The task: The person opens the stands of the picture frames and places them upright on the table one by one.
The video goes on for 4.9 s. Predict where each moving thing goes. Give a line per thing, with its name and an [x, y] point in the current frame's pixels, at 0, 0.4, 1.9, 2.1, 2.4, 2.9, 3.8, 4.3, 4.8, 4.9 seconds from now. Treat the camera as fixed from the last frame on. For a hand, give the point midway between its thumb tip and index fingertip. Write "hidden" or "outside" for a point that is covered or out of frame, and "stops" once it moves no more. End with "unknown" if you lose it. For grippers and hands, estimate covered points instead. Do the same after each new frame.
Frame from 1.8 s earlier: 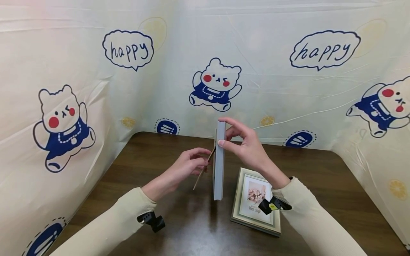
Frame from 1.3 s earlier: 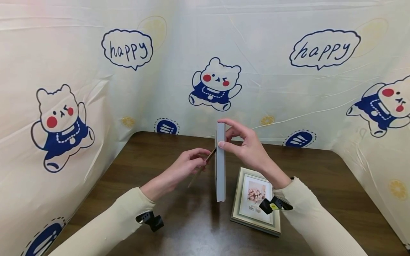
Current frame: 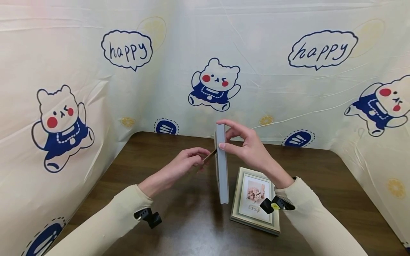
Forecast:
silver picture frame with potted plant print: [221, 161] [221, 161] [221, 160] [220, 160] [221, 159] [221, 159] [221, 158] [220, 155] stops
left hand: [200, 157] [199, 157] [198, 153] [198, 154] [204, 160] [211, 175] [217, 181] [216, 177] [216, 174] [216, 173]
right hand: [213, 134] [213, 133] [214, 132] [214, 132] [214, 131] [214, 130] [216, 129] [215, 127] stops

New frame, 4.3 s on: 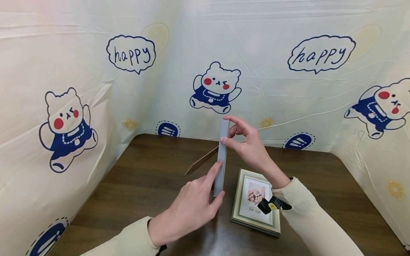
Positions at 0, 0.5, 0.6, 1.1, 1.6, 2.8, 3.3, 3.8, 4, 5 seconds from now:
left hand: [218, 177] [217, 174] [217, 173] [217, 173] [217, 173] [215, 169] [213, 169] [213, 169] stops

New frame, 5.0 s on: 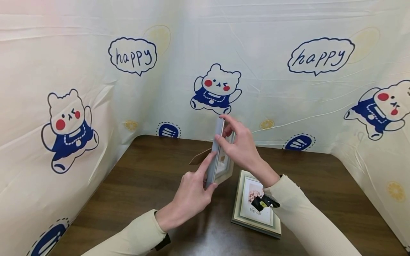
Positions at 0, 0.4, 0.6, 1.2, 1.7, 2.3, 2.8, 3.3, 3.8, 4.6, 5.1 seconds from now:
silver picture frame with potted plant print: [221, 151] [221, 151] [221, 151] [220, 151] [219, 151] [220, 151] [219, 149] [218, 149] [217, 147] stops
left hand: [211, 170] [210, 170] [209, 170] [207, 171] [206, 172] [205, 171] [203, 169] [201, 167] [199, 166] [196, 164] [195, 163]
right hand: [212, 126] [210, 127] [209, 127] [206, 127] [204, 127] [206, 126] [211, 127] [219, 129] [225, 131] [227, 131] [228, 130]

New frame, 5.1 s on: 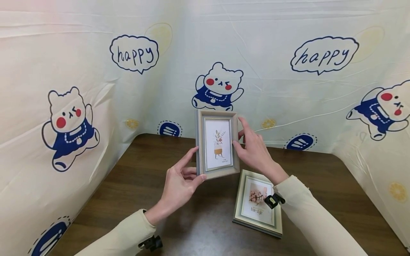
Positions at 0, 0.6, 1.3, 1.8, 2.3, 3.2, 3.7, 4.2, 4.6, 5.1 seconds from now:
silver picture frame with potted plant print: [218, 144] [217, 144] [216, 145] [215, 145] [214, 146] [214, 147] [212, 148] [209, 150] stops
left hand: [197, 162] [194, 162] [191, 162] [189, 164] [188, 163] [187, 163] [184, 164] [182, 164] [180, 165] [179, 165]
right hand: [230, 129] [228, 130] [229, 131] [227, 133] [226, 133] [227, 136] [225, 138] stops

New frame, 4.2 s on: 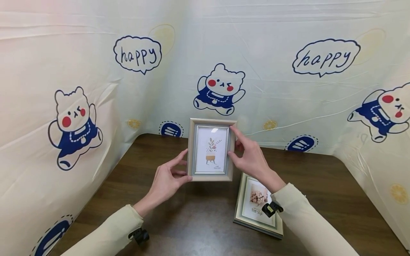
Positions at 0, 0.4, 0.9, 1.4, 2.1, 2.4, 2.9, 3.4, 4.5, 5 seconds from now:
silver picture frame with potted plant print: [211, 150] [209, 151] [208, 152] [206, 153] [203, 155] [201, 157] [198, 158] [197, 159] stops
left hand: [184, 164] [182, 165] [181, 165] [179, 164] [176, 164] [174, 164] [171, 164] stops
right hand: [224, 140] [222, 142] [223, 140] [222, 139] [219, 141] [216, 144] [212, 147] [210, 148] stops

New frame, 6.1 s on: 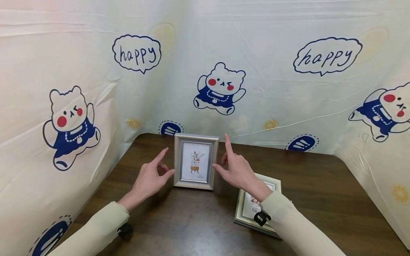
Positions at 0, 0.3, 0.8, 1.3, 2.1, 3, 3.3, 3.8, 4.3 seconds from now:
left hand: [165, 159] [163, 156] [182, 165] [197, 172] [211, 179] [223, 183] [224, 185] [227, 187] [228, 187]
right hand: [213, 149] [216, 149] [223, 150] [225, 157] [228, 165] [237, 171] [241, 173] [244, 175] [250, 178]

